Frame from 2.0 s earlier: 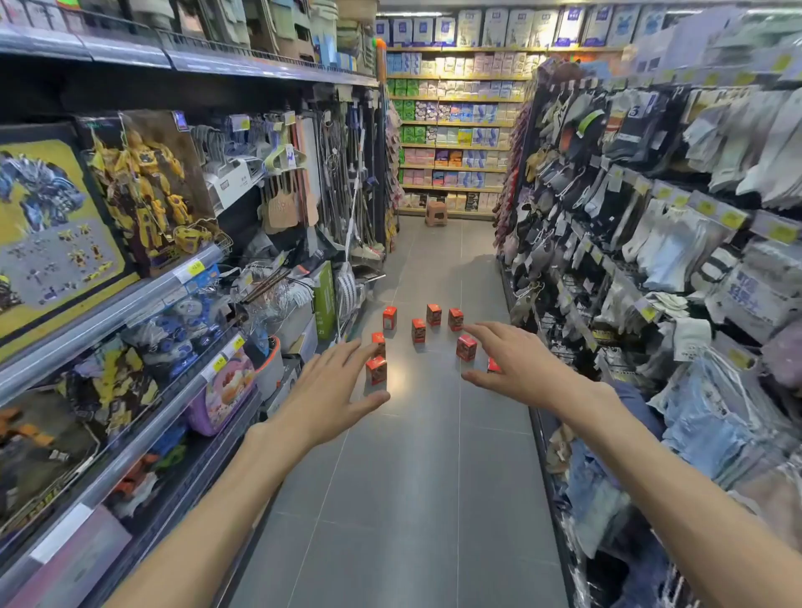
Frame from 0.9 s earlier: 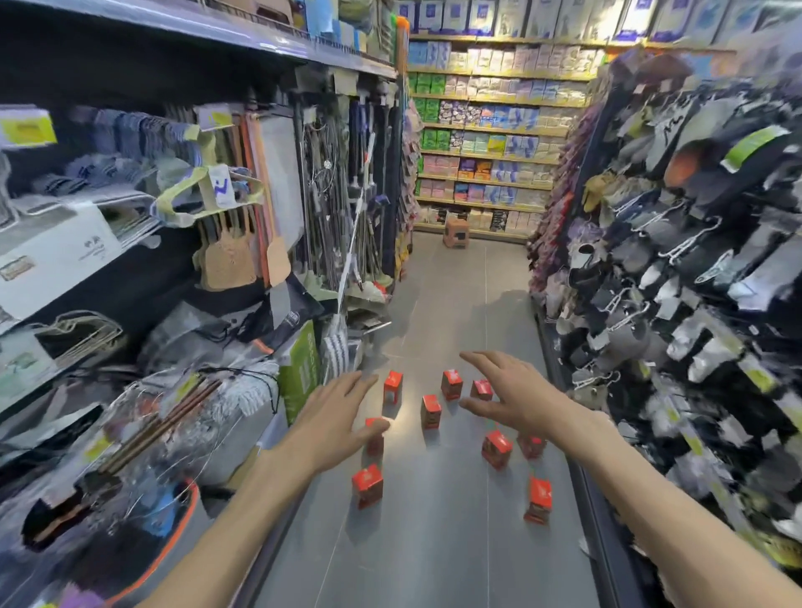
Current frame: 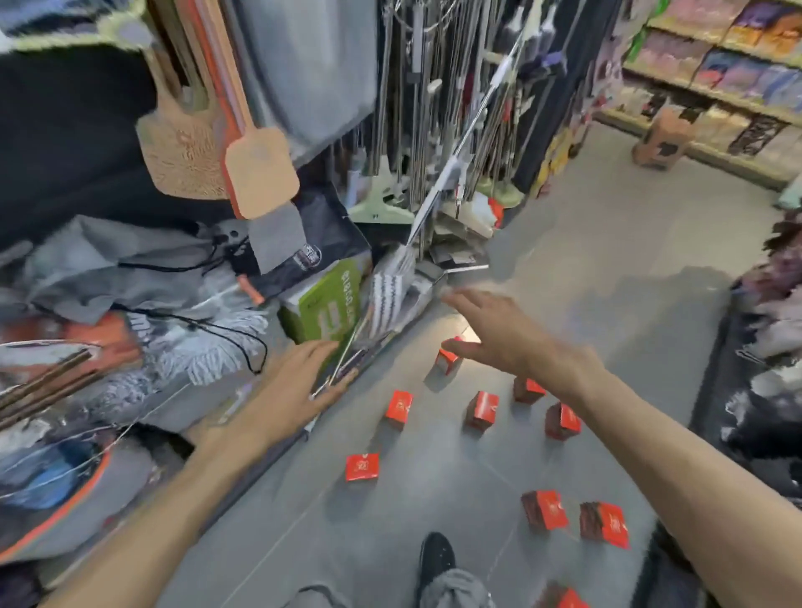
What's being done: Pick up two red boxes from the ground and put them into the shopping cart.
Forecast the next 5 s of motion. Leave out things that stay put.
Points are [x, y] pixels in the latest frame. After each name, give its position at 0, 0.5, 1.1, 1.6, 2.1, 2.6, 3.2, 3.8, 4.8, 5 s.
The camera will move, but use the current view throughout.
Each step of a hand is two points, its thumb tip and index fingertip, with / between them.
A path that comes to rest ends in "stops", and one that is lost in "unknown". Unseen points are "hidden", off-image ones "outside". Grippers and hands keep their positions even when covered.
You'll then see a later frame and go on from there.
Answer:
red box: [362, 469] [362, 469] [362, 469] [368, 472] [359, 469] [336, 435] outside hidden hidden hidden
red box: [397, 409] [397, 409] [397, 409] [397, 409] [401, 415] [382, 387] [199, 425] hidden hidden hidden
left hand: [346, 383]/[337, 345] [374, 396]/[365, 355] [378, 476]/[367, 440] [364, 484]/[363, 457] [364, 479]/[352, 455] [351, 446]/[323, 417] outside unknown
right hand: [444, 344]/[444, 295] [425, 348]/[415, 317] [409, 410]/[393, 386] [418, 420]/[394, 400] [413, 411]/[390, 406] [393, 393]/[372, 371] [224, 452]/[130, 405] unknown

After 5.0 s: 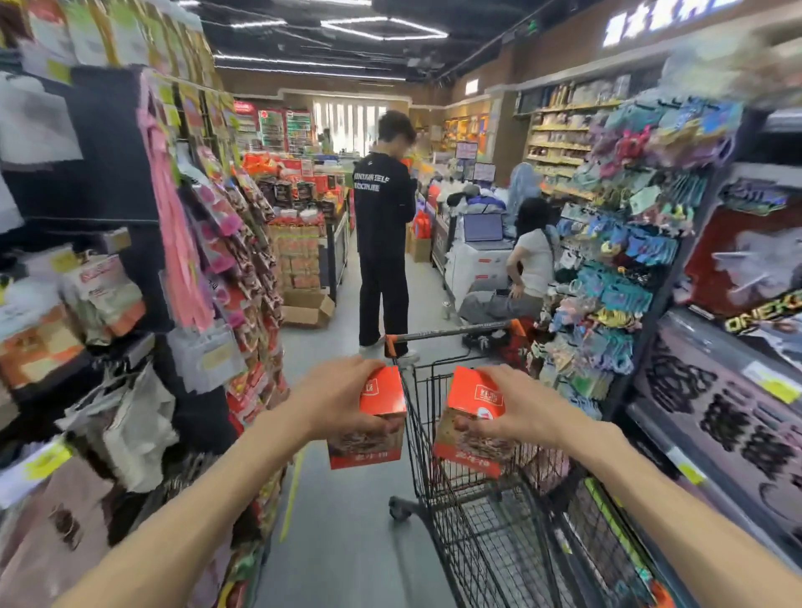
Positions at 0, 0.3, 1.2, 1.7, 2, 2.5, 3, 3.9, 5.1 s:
red box: [370, 417] [416, 346] [536, 390] [526, 465] [523, 472] [522, 474] [522, 474] [541, 422] hidden
red box: [474, 421] [492, 360] [574, 420] [559, 477] [547, 494] [540, 482] [536, 481] hidden hidden
left hand: [398, 427]/[389, 363] [436, 350]/[438, 311] [532, 400]/[552, 383] [514, 470]/[536, 457] [514, 478]/[537, 464] [512, 476]/[536, 462] [509, 475]/[534, 461] [553, 430]/[582, 427] unknown
right hand: [462, 429]/[474, 369] [480, 357]/[500, 323] [560, 418]/[597, 417] [543, 484]/[576, 482] [532, 503]/[563, 498] [530, 494]/[554, 482] [525, 495]/[551, 482] [571, 460]/[607, 459] unknown

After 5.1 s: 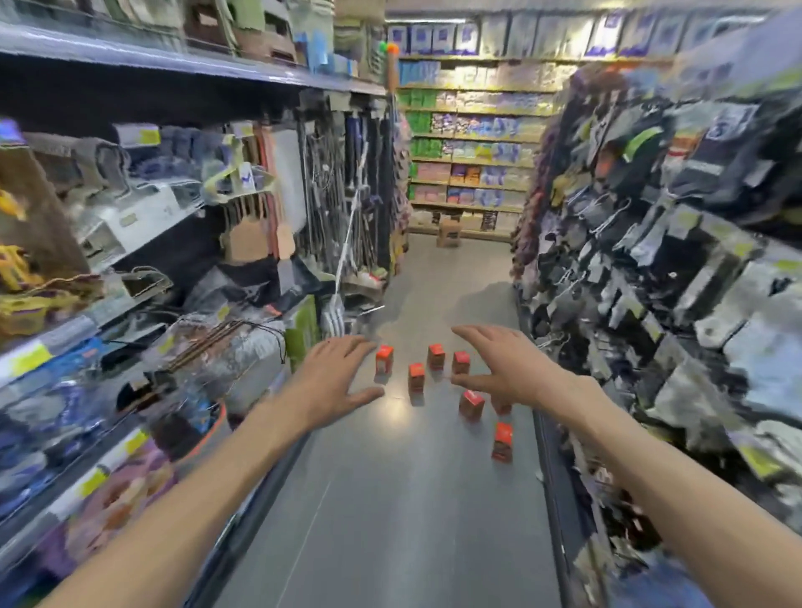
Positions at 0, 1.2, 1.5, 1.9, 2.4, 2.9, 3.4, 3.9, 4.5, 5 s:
red box: [416, 377] [416, 377] [416, 377] [416, 377] [416, 377] [417, 378] [427, 382] [432, 329] [431, 228] [400, 209]
red box: [471, 404] [471, 404] [471, 404] [471, 404] [471, 404] [471, 404] [468, 402] [468, 338] [461, 226] [433, 203]
left hand: [384, 388]/[373, 343] [443, 244]/[445, 234] [440, 253]/[445, 242] [431, 285]/[441, 279] [413, 356]/[429, 348] [408, 370]/[420, 368] [421, 376]/[430, 370] [430, 327]/[435, 319] [434, 223]/[434, 218] [406, 205]/[397, 197]
right hand: [453, 376]/[455, 325] [481, 243]/[487, 228] [479, 244]/[486, 233] [473, 277]/[481, 273] [459, 348]/[467, 347] [460, 388]/[470, 381] [464, 403]/[474, 393] [466, 336]/[472, 329] [456, 219]/[463, 217] [432, 201]/[428, 191]

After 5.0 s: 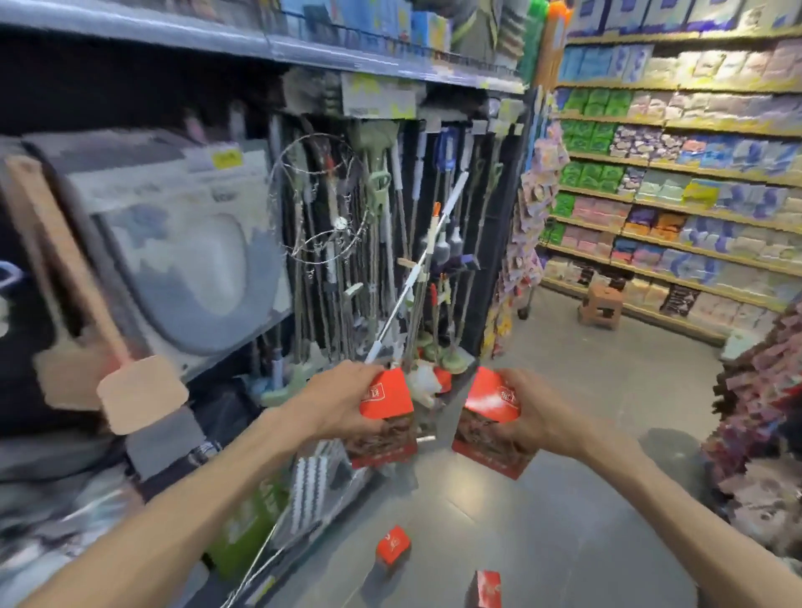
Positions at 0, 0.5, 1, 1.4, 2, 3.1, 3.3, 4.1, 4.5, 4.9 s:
red box: [382, 417] outside hidden hidden hidden hidden hidden hidden hidden hidden
red box: [495, 422] [12, 605] hidden hidden hidden hidden hidden hidden hidden hidden
left hand: [388, 425]/[386, 375] outside unknown
right hand: [483, 427]/[491, 375] outside unknown

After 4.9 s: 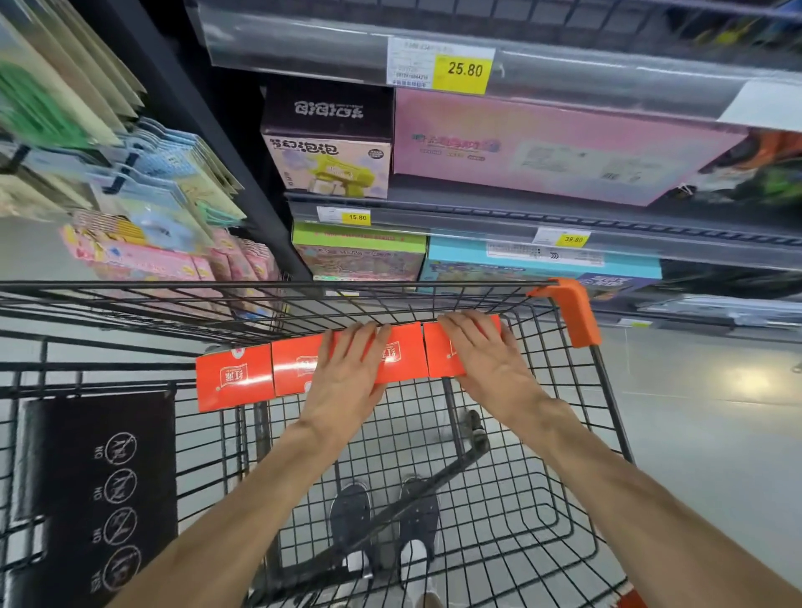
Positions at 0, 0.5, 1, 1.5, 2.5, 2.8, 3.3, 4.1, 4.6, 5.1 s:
left hand: [378, 387]/[381, 329] [370, 377]/[374, 320] [430, 383]/[437, 307] unknown
right hand: [467, 370]/[445, 313] [489, 379]/[435, 310] [538, 404]/[537, 326] unknown

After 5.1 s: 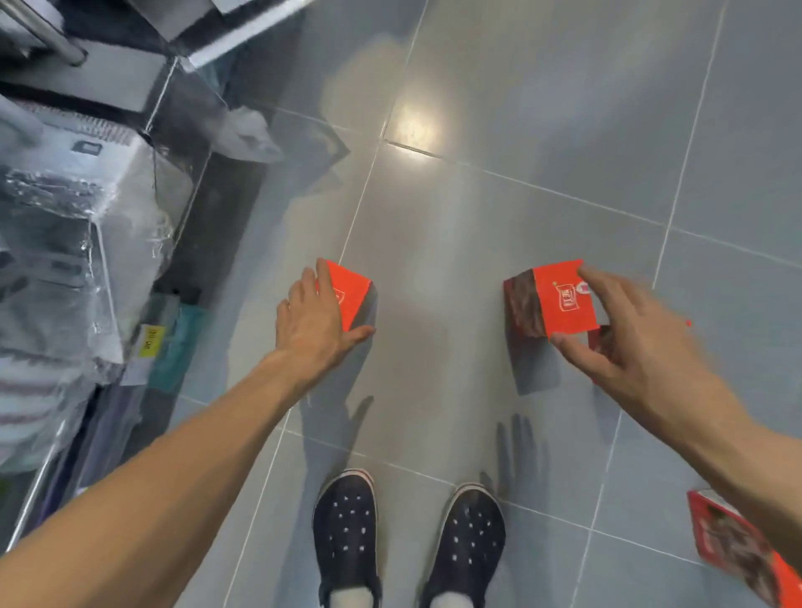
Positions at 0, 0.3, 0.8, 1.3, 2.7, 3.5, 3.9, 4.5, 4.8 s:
red box: [343, 295] [345, 293] [364, 324] [324, 334] hidden hidden hidden hidden hidden
red box: [550, 300] [550, 300] [544, 295] [566, 283] hidden hidden hidden hidden hidden
left hand: [372, 327]/[317, 259] [367, 318]/[324, 270] [371, 364]/[360, 294] [322, 390]/[315, 290] unknown
right hand: [557, 335]/[584, 273] [546, 348]/[571, 296] [524, 320]/[587, 269] [564, 324]/[608, 262] unknown

